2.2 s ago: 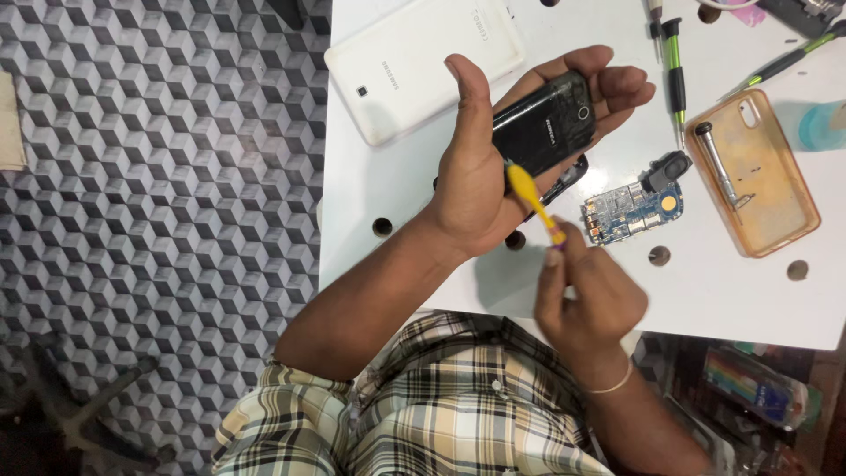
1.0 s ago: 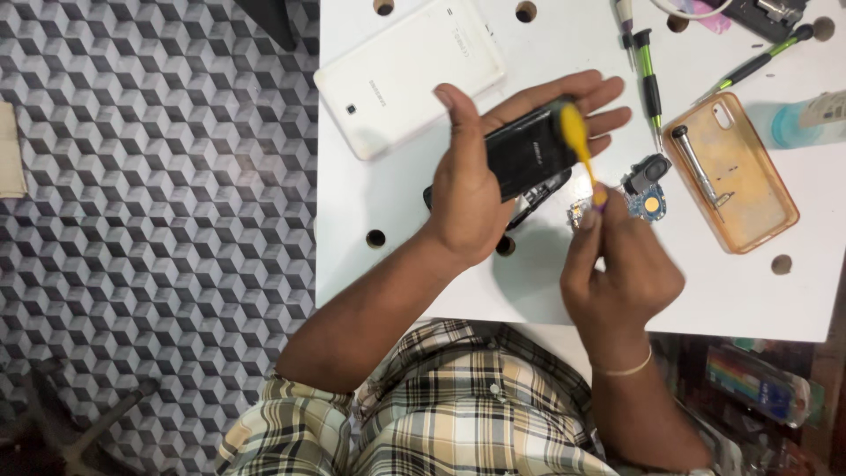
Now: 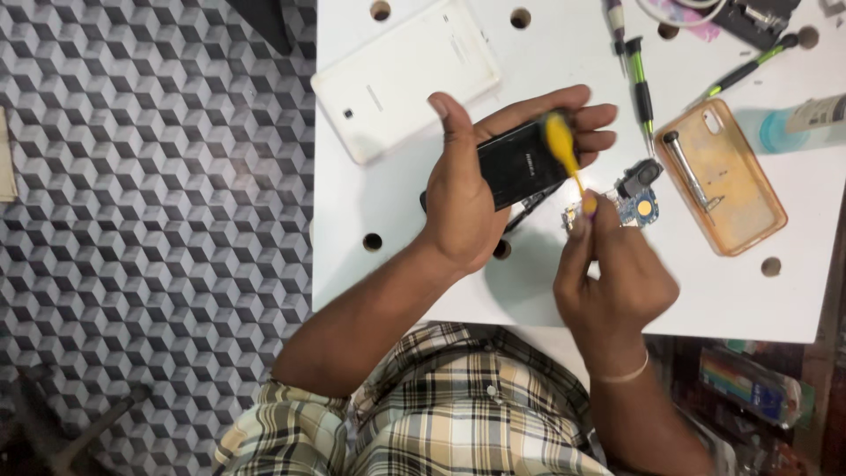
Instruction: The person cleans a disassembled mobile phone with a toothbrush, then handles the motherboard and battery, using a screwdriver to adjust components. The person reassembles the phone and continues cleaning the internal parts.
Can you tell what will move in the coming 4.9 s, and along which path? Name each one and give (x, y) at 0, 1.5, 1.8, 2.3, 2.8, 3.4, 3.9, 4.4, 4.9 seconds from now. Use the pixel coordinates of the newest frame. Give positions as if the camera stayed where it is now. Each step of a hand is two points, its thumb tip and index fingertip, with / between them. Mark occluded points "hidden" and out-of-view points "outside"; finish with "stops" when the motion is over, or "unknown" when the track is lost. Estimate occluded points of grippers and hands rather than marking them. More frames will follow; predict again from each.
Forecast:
yellow and purple toothbrush: (588, 206) (601, 222) (656, 246) (648, 254) (620, 237) (641, 237) (616, 234) (624, 227) (656, 231)
black phone back cover: (524, 161) (529, 170) (528, 184) (532, 172) (527, 163) (553, 144) (557, 159) (559, 163) (571, 146)
left hand: (436, 99)/(584, 101) (445, 115)/(553, 68) (429, 114)/(573, 68) (435, 116)/(574, 64) (457, 113)/(526, 156) (495, 137)/(555, 106) (499, 138)/(600, 147) (518, 136)/(607, 142) (587, 189)/(555, 93)
right hand: (587, 212)/(592, 195) (595, 227)/(607, 206) (651, 252)/(638, 225) (636, 259)/(631, 229) (611, 238)/(627, 210) (629, 234)/(646, 206) (603, 234)/(635, 223) (625, 224)/(643, 208) (653, 231)/(673, 217)

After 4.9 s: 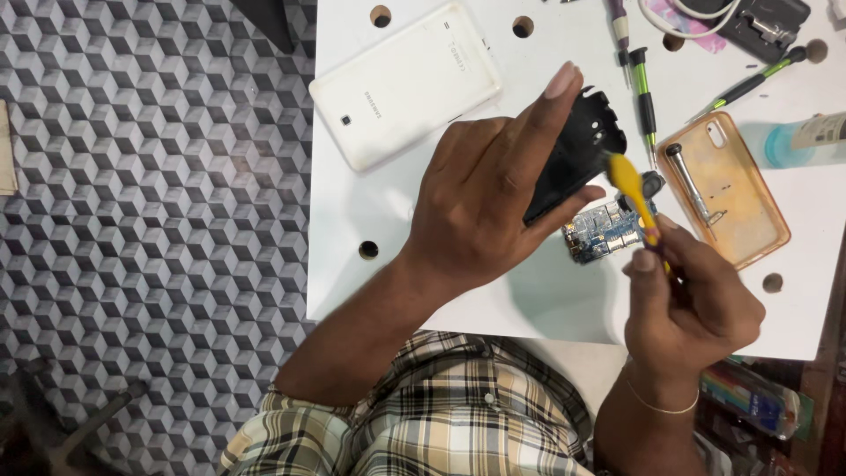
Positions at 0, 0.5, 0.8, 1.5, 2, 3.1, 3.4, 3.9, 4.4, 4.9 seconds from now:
yellow and purple toothbrush: (653, 239) (583, 237) (639, 206) (623, 129) stops
black phone back cover: (568, 155) (568, 159) (561, 160) (539, 122) (560, 314) (548, 283) stops
blue phone motherboard with black speaker module: (609, 226) (609, 226) (609, 226) (609, 226) (609, 226) (609, 226) (609, 226) (609, 226) (597, 221) (614, 265)
left hand: (584, 198)/(551, 103) (586, 195)/(531, 103) (581, 203)/(536, 89) (571, 157)/(502, 55) (545, 354)/(584, 274) outside/(655, 350) outside/(652, 359) (600, 290)/(605, 212) (597, 259)/(605, 237) (607, 319)/(593, 315)
right hand: (650, 240)/(670, 226) (596, 238)/(597, 238) (628, 223)/(629, 220) (629, 169)/(676, 124) (558, 349)/(579, 273) (611, 289)/(637, 250) (632, 280)/(675, 244) (662, 256)/(677, 194) (655, 237)/(632, 173) (690, 270)/(682, 216)

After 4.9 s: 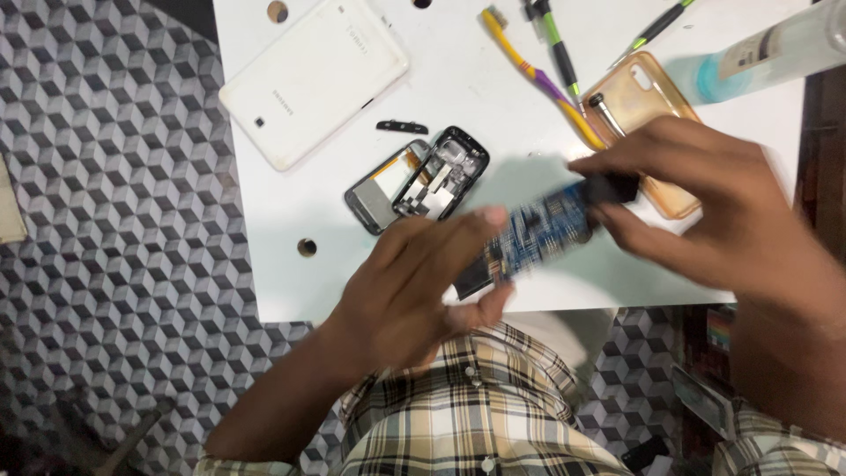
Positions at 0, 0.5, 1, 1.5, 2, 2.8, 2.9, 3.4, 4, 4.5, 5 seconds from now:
blue phone motherboard with black speaker module: (545, 230) (550, 287) (502, 266) (492, 267) (464, 226) (507, 291) (506, 280) (487, 277) (484, 275) (480, 276) (484, 284)
left hand: (509, 291)/(476, 290) (489, 400)/(424, 325) (467, 352)/(353, 360) (470, 351)/(352, 374) (430, 298)/(345, 257) (441, 319)/(436, 285) (443, 313)/(436, 283) (437, 308)/(430, 277) (441, 310)/(430, 276) (437, 309)/(429, 271) (442, 322)/(434, 285)
right hand: (601, 226)/(582, 168) (605, 265)/(609, 193) (536, 251)/(601, 207) (515, 268)/(570, 211) (485, 210)/(519, 172) (529, 281)/(547, 301) (529, 272)/(544, 294) (509, 271)/(530, 246) (487, 264)/(509, 247) (479, 265)/(498, 245) (487, 272)/(503, 250)

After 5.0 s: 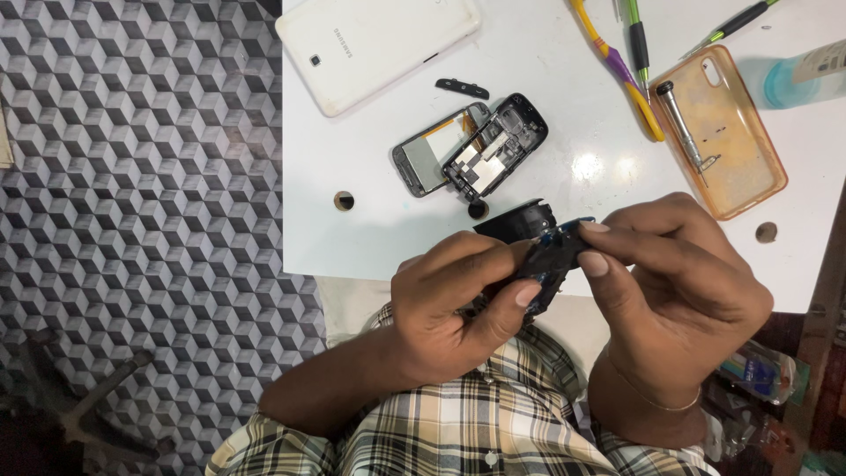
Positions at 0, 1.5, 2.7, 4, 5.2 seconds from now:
blue phone motherboard with black speaker module: (547, 264) (558, 294) (578, 326) (552, 289) (583, 282)
left hand: (533, 291)/(527, 253) (573, 307)/(548, 270) (594, 341)/(558, 306) (585, 348)/(573, 316) (572, 304)/(581, 238)
right hand: (584, 246)/(605, 226) (592, 291)/(576, 274) (596, 339)/(589, 305) (597, 338)/(605, 306) (574, 285)/(624, 253)

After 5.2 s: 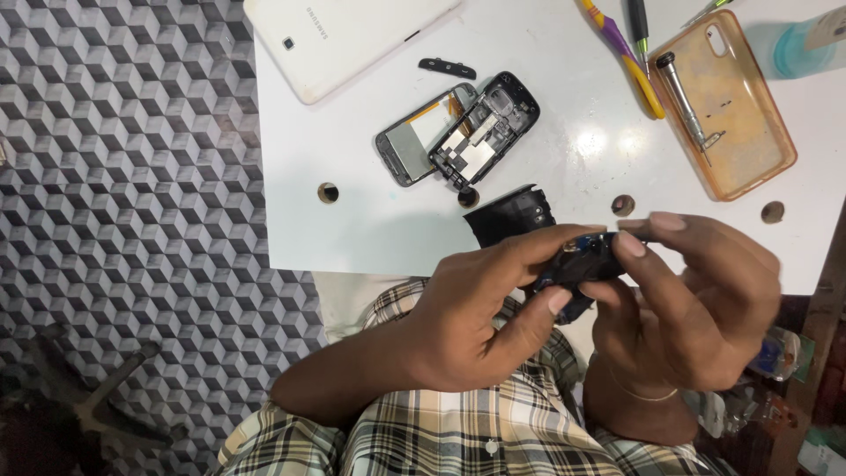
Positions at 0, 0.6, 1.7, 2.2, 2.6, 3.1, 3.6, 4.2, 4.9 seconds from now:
blue phone motherboard with black speaker module: (578, 271) (568, 269) (555, 249) (557, 254) (553, 249) (565, 251) (567, 247) (572, 245) (583, 268)
left hand: (566, 296)/(575, 225) (554, 293)/(574, 212) (543, 271)/(541, 198) (546, 275)/(555, 196) (547, 278)/(548, 196) (558, 279)/(551, 207) (561, 272)/(552, 207) (549, 278)/(541, 198) (556, 277)/(546, 201)
right hand: (569, 274)/(623, 239) (566, 283)/(613, 233) (580, 267)/(603, 265) (598, 259)/(619, 262) (558, 255)/(618, 222) (580, 248)/(606, 265) (601, 251)/(665, 218) (565, 250)/(644, 191) (603, 257)/(638, 234)

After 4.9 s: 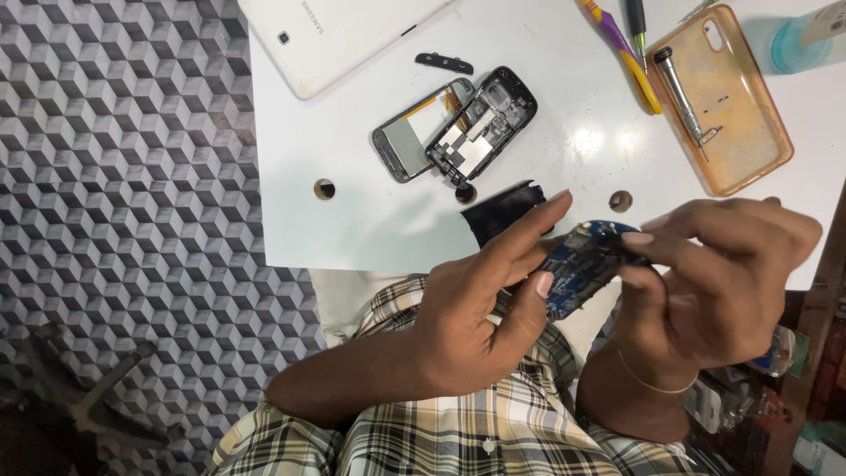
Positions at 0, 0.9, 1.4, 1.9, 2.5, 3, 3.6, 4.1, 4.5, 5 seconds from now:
blue phone motherboard with black speaker module: (582, 267) (571, 258) (574, 261) (568, 267) (577, 261) (572, 260) (566, 276) (563, 270) (562, 270) (560, 284)
left hand: (554, 276)/(544, 200) (543, 278)/(532, 207) (547, 284)/(532, 214) (545, 286)/(548, 226) (555, 267)/(558, 242) (558, 300)/(564, 283) (530, 315)/(542, 334) (547, 306)/(552, 287) (543, 321)/(552, 314) (533, 331)/(531, 336)
right hand: (602, 256)/(637, 232) (592, 246)/(608, 214) (582, 263)/(625, 224) (576, 260)/(618, 238) (601, 269)/(613, 244) (574, 296)/(611, 284) (579, 318)/(609, 307) (592, 303)/(619, 283) (592, 324)/(614, 314) (592, 353)/(602, 328)

